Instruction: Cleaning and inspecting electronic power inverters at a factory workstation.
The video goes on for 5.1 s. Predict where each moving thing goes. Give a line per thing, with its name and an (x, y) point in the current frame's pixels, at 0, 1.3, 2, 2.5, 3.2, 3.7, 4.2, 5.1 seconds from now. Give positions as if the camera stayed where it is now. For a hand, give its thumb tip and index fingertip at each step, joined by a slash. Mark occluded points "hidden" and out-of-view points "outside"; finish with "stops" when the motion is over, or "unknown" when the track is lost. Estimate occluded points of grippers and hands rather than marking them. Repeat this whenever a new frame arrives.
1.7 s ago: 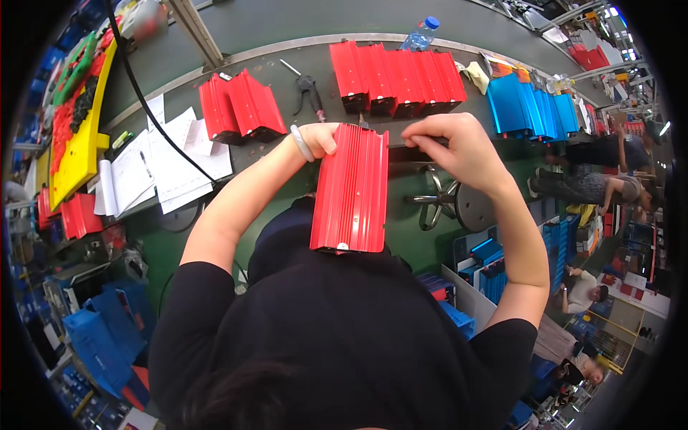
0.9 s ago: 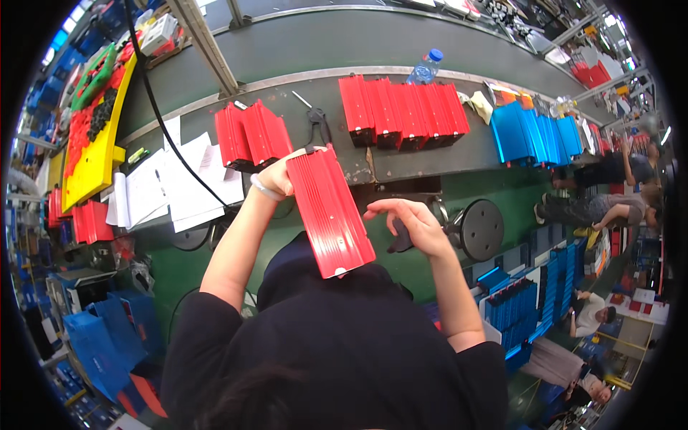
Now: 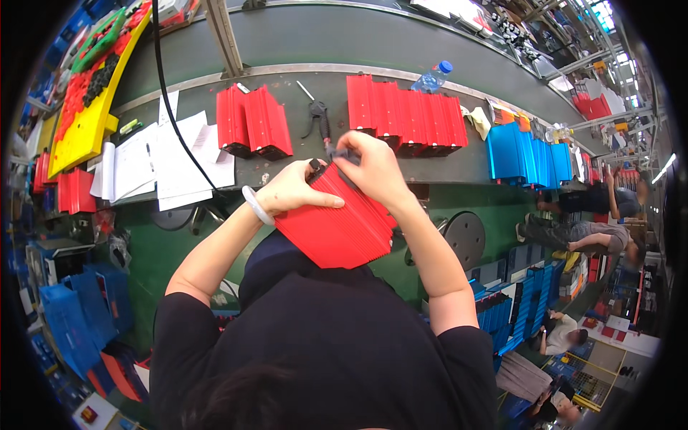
red power inverter: (337, 220) (342, 226) (353, 181) (393, 167) (392, 155) (387, 153) (394, 145) (356, 179)
dark gray wiping cloth: (344, 157) hidden (412, 244) (436, 233) (447, 186) (412, 188) (345, 242) (408, 235)
left hand: (340, 204)/(339, 182) (344, 214)/(343, 179) (339, 138)/(347, 154) (366, 121)/(381, 136) (351, 121)/(366, 135) (350, 121)/(367, 137) (347, 122)/(365, 133) (294, 148)/(330, 138)
right hand: (341, 157)/(345, 150) (368, 186)/(361, 176) (423, 232)/(419, 226) (450, 223)/(458, 223) (452, 196)/(455, 183) (407, 205)/(407, 201) (363, 240)/(357, 234) (368, 254)/(403, 202)

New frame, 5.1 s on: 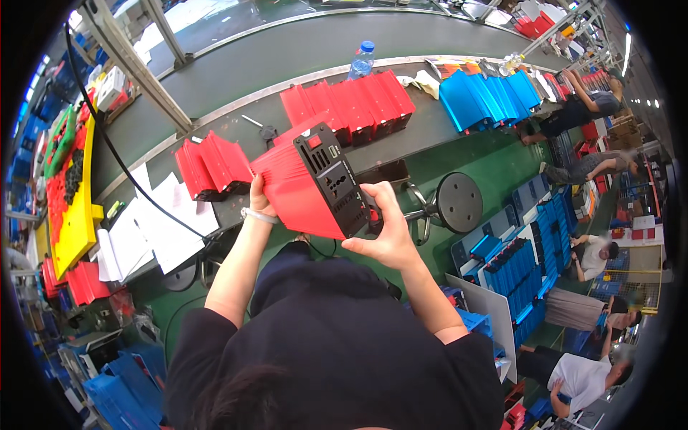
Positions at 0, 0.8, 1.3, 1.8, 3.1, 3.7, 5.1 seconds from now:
red power inverter: (312, 183) (347, 200) (335, 196) (325, 193) (314, 179) (293, 212) (307, 229)
dark gray wiping cloth: (374, 215) hidden hidden hidden (336, 234) (358, 246) (358, 188)
left hand: (252, 176)/(283, 155) (276, 164)/(313, 179) (270, 167)/(303, 176) (260, 159)/(297, 171) (299, 231)/(262, 183) (281, 229)/(259, 198) (298, 254)/(280, 216)
right hand: (342, 247)/(358, 187) (380, 199)/(359, 198) (376, 192)/(355, 191) (367, 188)/(348, 188) (362, 195)/(336, 182) (355, 237)/(341, 219) (362, 185)/(356, 182)

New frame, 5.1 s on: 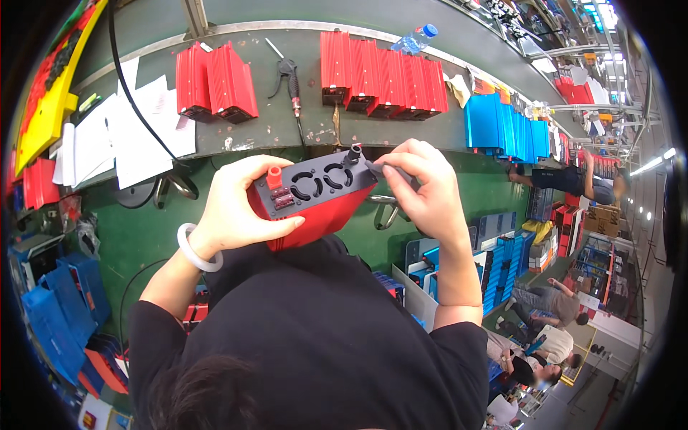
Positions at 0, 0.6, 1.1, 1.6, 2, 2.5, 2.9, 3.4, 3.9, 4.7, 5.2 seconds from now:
red power inverter: (314, 196) (313, 201) (305, 208) (303, 209) (302, 190) (299, 163) (329, 118) (293, 49) (265, 48) (254, 67) (251, 65)
dark gray wiping cloth: (385, 172) (367, 173) (317, 176) (311, 176) (415, 141) (393, 120) (378, 106) (361, 92) hidden hidden hidden
left hand: (295, 220)/(287, 169) (303, 225)/(295, 175) (311, 220)/(304, 173) (312, 219)/(305, 173) (291, 200)/(286, 159) (278, 132)/(288, 119) (281, 136)/(280, 122) (305, 124)/(292, 102) (321, 126)/(314, 109) (306, 153)/(299, 134) (299, 154)/(292, 137)
right hand: (390, 171)/(386, 165) (377, 181)/(373, 175) (336, 185)/(337, 176) (332, 192)/(328, 184) (398, 133)/(405, 135) (364, 148)/(349, 157) (392, 116)/(377, 122) (364, 56)/(354, 75) (301, 53)/(308, 70) (276, 72)/(287, 85) (274, 72)/(287, 83)

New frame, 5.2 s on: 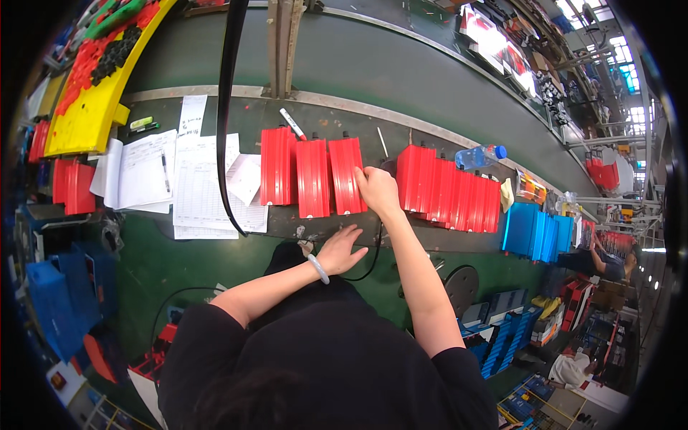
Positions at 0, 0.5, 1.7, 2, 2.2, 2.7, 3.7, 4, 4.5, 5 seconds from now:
red power inverter: (347, 175) (363, 195) stops
red power inverter: (416, 177) (416, 177) (394, 292) (377, 287) (373, 299) (366, 308) (352, 258) (360, 255) (358, 237) (361, 246)
dark gray wiping cloth: hidden hidden hidden (443, 247) (403, 265) (365, 273) (431, 278) (424, 261) (366, 324) (389, 295)
left hand: (364, 251)/(358, 230) (345, 249)/(343, 245) (371, 308)/(379, 270) (359, 302)/(349, 271) (359, 314)/(356, 280) (353, 319)/(341, 287) (321, 272)/(335, 261) (332, 269)/(345, 254) (326, 257)/(347, 244) (329, 264)/(351, 255)
right hand: (356, 169)/(364, 180) (447, 190)/(446, 191) (411, 275)/(411, 277) (444, 249)/(449, 232) (408, 269)/(414, 258) (370, 275)/(366, 266) (434, 277)/(442, 268) (421, 262)/(426, 255) (375, 316)/(374, 310) (392, 292)/(398, 293)

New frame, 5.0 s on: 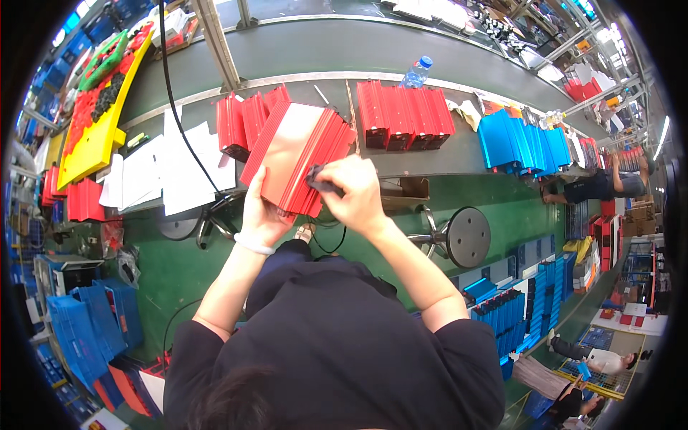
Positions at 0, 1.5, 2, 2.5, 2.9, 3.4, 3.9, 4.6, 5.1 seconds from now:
red power inverter: (298, 157) (301, 164) (302, 163) (302, 162) (301, 163) (303, 162) (299, 156) (307, 150) (320, 130)
dark gray wiping cloth: (321, 181) (362, 164) (360, 161) (358, 168) (362, 160) (365, 154) (315, 189) (368, 163) (330, 218)
left hand: (262, 167)/(289, 165) (264, 164)/(291, 164) (264, 166)/(291, 166) (265, 163)/(290, 164) (265, 165)/(289, 167) (268, 163)/(295, 164) (270, 165)/(286, 162) (278, 165)/(286, 159) (296, 148)/(305, 146)
right hand: (327, 181)/(327, 174) (358, 170)/(343, 157) (358, 170)/(342, 164) (359, 173)/(345, 166) (359, 174)/(342, 167) (348, 152)/(359, 143) (321, 185)/(321, 176) (369, 157)/(375, 149) (328, 213)/(331, 211)

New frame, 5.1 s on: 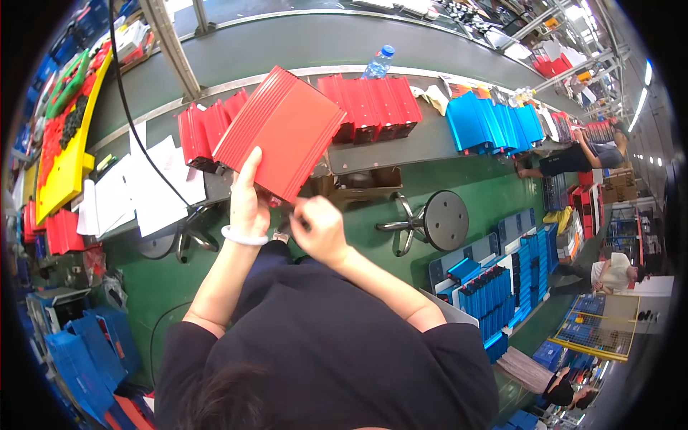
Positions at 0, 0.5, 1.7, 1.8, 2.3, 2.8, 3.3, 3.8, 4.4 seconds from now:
red power inverter: (281, 133) (307, 132) (300, 157) (303, 169) (299, 201) (312, 221) (290, 227) (305, 217) (300, 227)
dark gray wiping cloth: (301, 220) (352, 182) (391, 136) (382, 142) (328, 175) (310, 149) (292, 199) (365, 206) (319, 194)
left hand: (259, 155)/(268, 151) (272, 147)/(279, 134) (288, 195)/(270, 165) (287, 204)/(270, 172) (294, 227)/(279, 194) (295, 247)/(288, 213) (291, 248)/(281, 215) (288, 245)/(278, 213) (291, 252)/(282, 217)
right hand: (299, 215)/(301, 213) (345, 175)/(356, 161) (387, 135)/(390, 125) (384, 140)/(388, 130) (332, 176)/(332, 173) (327, 143)/(326, 137) (302, 206)/(296, 196) (374, 195)/(371, 193) (307, 205)/(311, 195)

